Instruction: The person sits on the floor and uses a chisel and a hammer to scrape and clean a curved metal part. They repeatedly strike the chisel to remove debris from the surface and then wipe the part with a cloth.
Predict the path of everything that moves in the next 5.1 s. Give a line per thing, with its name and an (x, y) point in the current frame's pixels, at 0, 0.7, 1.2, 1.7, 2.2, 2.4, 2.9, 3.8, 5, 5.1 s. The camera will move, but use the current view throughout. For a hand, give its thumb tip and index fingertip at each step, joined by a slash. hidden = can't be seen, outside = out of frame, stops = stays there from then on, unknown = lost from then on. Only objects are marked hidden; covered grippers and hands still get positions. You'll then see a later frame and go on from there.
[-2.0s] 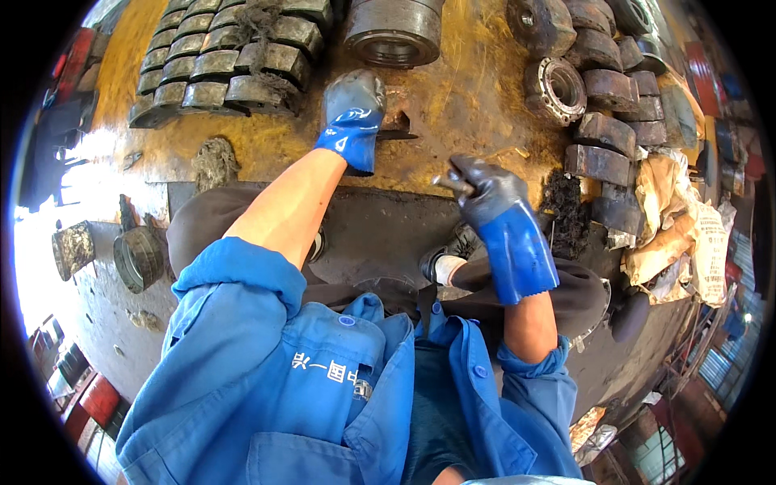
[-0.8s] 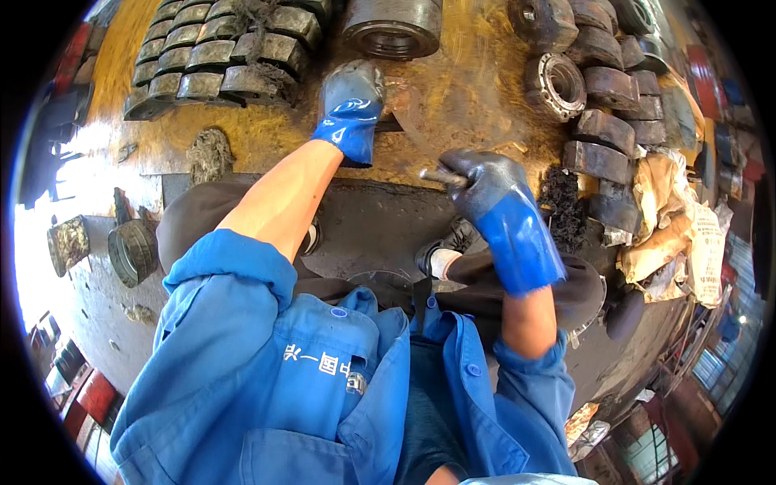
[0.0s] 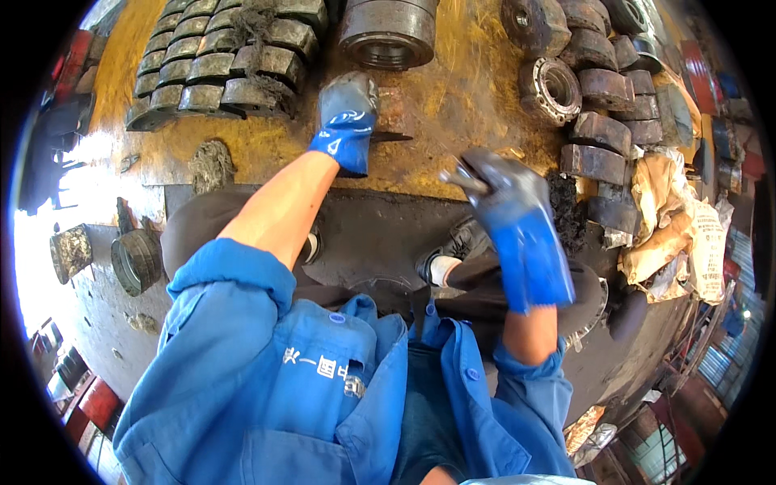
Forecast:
flat chisel with bolt cross handle: (462, 167) (469, 154) (432, 170) (414, 141) (402, 145) (408, 155) (417, 116) (397, 126) (418, 162) (413, 151)
left hand: (375, 84)/(369, 86) (371, 81)/(367, 83) (348, 70)/(346, 70) (349, 78)/(346, 82) (361, 75)/(359, 79) (355, 78)/(353, 83) (353, 77)/(353, 84) (361, 76)/(359, 82) (353, 83)/(352, 88) (357, 84)/(357, 89)
right hand: (469, 186)/(466, 163) (465, 159)/(460, 141) (453, 186)/(449, 172) (434, 175)/(426, 160) (426, 176)/(420, 159) (424, 170)/(419, 158) (426, 145)/(423, 135) (422, 148)/(414, 133) (441, 183)/(431, 168) (442, 181)/(433, 167)

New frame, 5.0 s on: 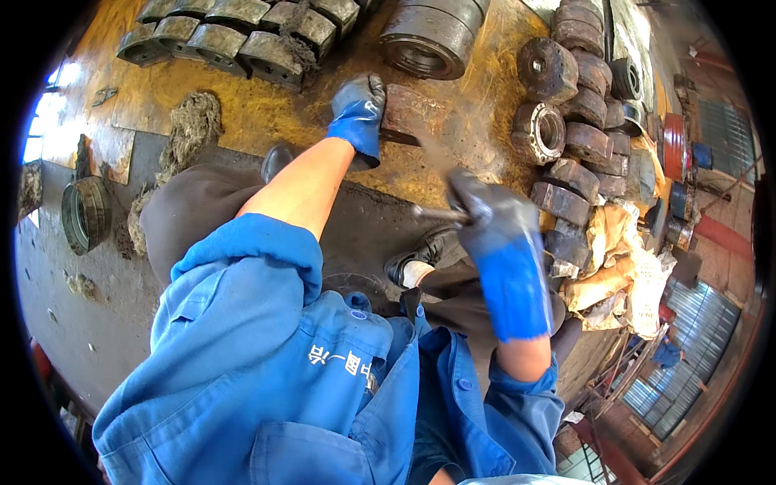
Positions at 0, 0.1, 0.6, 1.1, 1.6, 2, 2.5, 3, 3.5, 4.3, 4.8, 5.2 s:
rusty curved metal part: (407, 114) (417, 116) (416, 116) (419, 114) (426, 115) (413, 116) (460, 178) (460, 178) (415, 142) (344, 108) (340, 97) (337, 97)
flat chisel with bolt cross handle: (449, 176) (446, 165) (466, 159) (453, 139) (478, 149) (498, 133) (486, 145) (436, 125) (413, 162) (472, 145) (397, 169) (388, 159)
left hand: (379, 77)/(372, 81) (383, 79)/(377, 83) (405, 80)/(396, 82) (394, 79)/(387, 83) (393, 80)/(387, 81) (377, 81)/(373, 88) (445, 120)/(476, 89) (406, 99)/(442, 95) (391, 137)/(408, 116) (301, 53)/(306, 46) (285, 95)/(279, 76) (288, 111)/(284, 88)
right hand: (466, 200)/(460, 184) (465, 198)/(460, 184) (483, 202)/(475, 174) (468, 178)/(462, 161) (480, 173)/(474, 164) (501, 160)/(502, 140) (492, 143)/(469, 145) (525, 179)/(551, 151) (460, 202)/(448, 194) (480, 159)/(470, 152) (412, 198)/(405, 191) (397, 197)/(396, 176)

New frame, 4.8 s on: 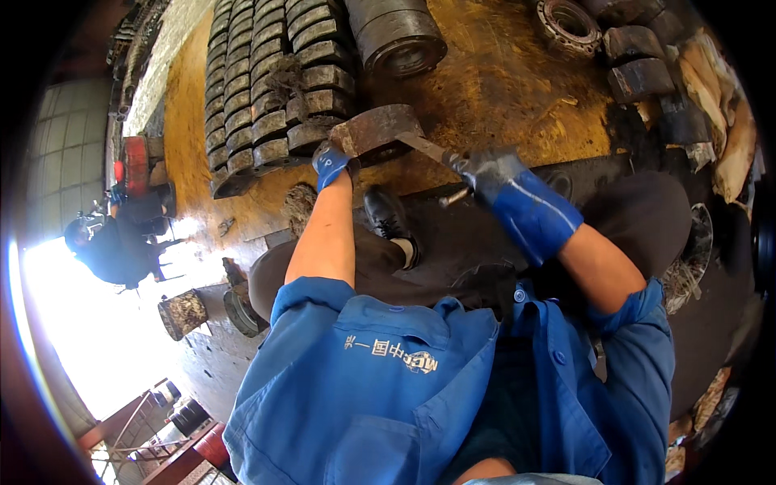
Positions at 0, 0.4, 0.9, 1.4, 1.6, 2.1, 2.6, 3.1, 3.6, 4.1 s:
flat chisel with bolt cross handle: (439, 154) (430, 151) (424, 155) (422, 142) (411, 128) (409, 155) (389, 157) (378, 136) (382, 152) (378, 126)
left hand: (345, 156)/(334, 146) (359, 164)/(346, 151) (356, 167)/(343, 155) (369, 159)/(352, 145) (361, 162)/(348, 151) (365, 164)/(349, 150) (356, 147)/(347, 140) (363, 141)/(347, 136) (352, 146)/(345, 140) (350, 139)/(339, 139)
right hand: (464, 169)/(464, 167) (455, 176)/(447, 160) (439, 166)/(447, 173) (450, 159)/(443, 153) (432, 148)/(434, 150) (413, 150)/(430, 167) (391, 169)/(410, 166) (386, 139)/(420, 127) (388, 158)/(409, 152) (378, 139)/(406, 135)

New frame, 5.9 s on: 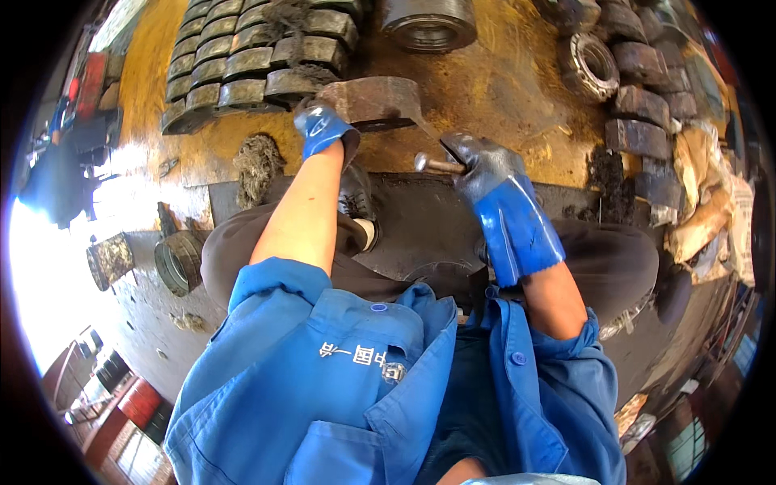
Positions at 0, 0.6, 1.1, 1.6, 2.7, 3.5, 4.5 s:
rusty curved metal part: (370, 103) (358, 107) (345, 114) (350, 111) (344, 114) (349, 112) (358, 110)
flat chisel with bolt cross handle: (440, 142) (447, 129) (455, 131) (455, 126) (442, 113) (454, 112) (434, 108)
left hand: (339, 121)/(329, 115) (318, 126)/(310, 117) (292, 123)/(290, 123) (293, 107)/(305, 107) (287, 139)/(286, 127) (298, 129)/(297, 124) (307, 135)/(304, 120)
right hand: (460, 171)/(446, 137) (465, 151)/(459, 139) (463, 137)/(460, 147) (458, 136)/(455, 143) (462, 123)/(452, 122) (457, 135)/(457, 137) (454, 135)/(450, 120)

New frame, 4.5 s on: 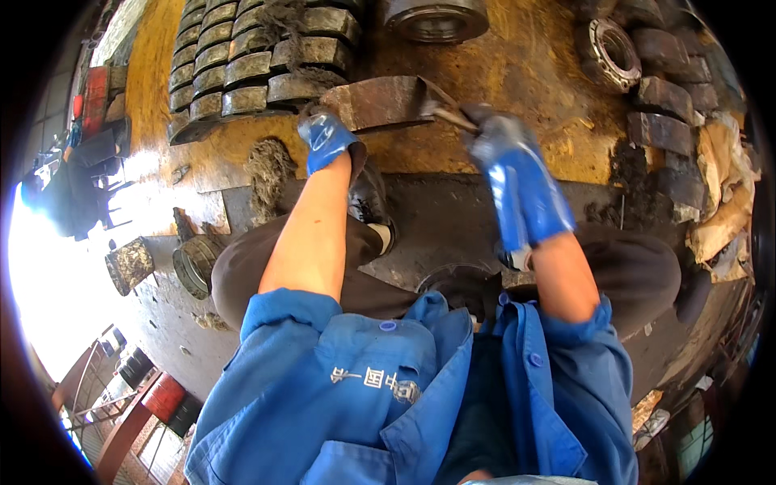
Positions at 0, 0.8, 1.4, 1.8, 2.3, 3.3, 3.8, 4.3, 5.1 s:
rusty curved metal part: (375, 103) (374, 105) (377, 103) (379, 104) (383, 101) (461, 94) (491, 94) (524, 90) (524, 90)
flat chisel with bolt cross handle: (451, 105) (463, 145) (462, 133) (474, 142) (541, 119) (555, 154) (577, 157) (563, 139) (535, 135)
left hand: (323, 130)/(319, 114) (337, 140)/(326, 128) (326, 122)/(318, 114) (321, 117)/(318, 115) (346, 121)/(333, 105) (413, 83)/(401, 74) (446, 88)/(436, 82) (463, 127)/(453, 114) (511, 181)/(507, 162)
right hand: (473, 135)/(468, 118) (477, 149)/(469, 137) (472, 156)/(469, 153) (479, 150)/(484, 158) (541, 139)/(536, 134) (568, 177)/(570, 158) (576, 182)/(578, 162) (561, 166)/(565, 149) (524, 159)/(536, 135)

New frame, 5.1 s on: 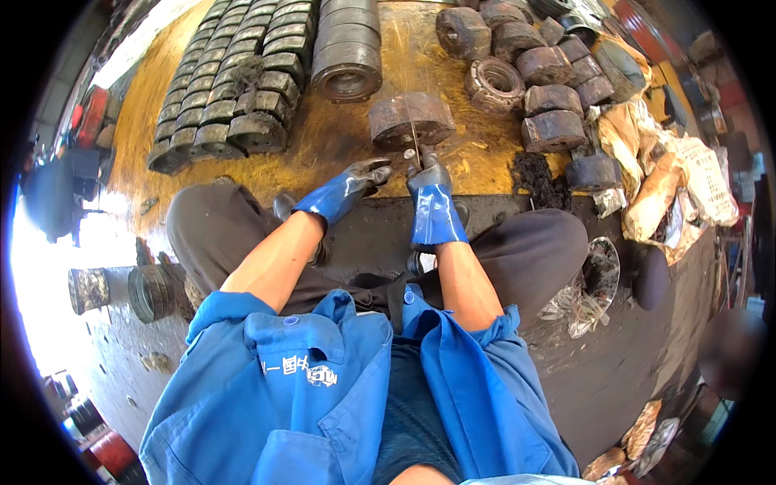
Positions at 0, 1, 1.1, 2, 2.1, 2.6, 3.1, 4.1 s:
rusty curved metal part: (411, 120) (411, 120) (411, 120) (406, 128) (400, 129) (398, 129) (395, 127) (403, 128)
flat chisel with bolt cross handle: (416, 145) (393, 133) (379, 133) (330, 135) (329, 137) (333, 142) (349, 151) (372, 131)
left hand: (390, 172)/(393, 167) (393, 153)/(393, 137) (376, 151)/(375, 137) (314, 144)/(317, 136) (319, 146)/(323, 138) (331, 149)/(336, 136) (334, 163)/(342, 150) (348, 160)/(364, 141)
right hand: (409, 166)/(417, 146) (375, 152)/(375, 137) (362, 157)/(367, 141) (411, 101)/(429, 96) (410, 97)/(424, 94) (406, 107)/(419, 96) (406, 95)/(415, 96) (419, 92)/(430, 89)

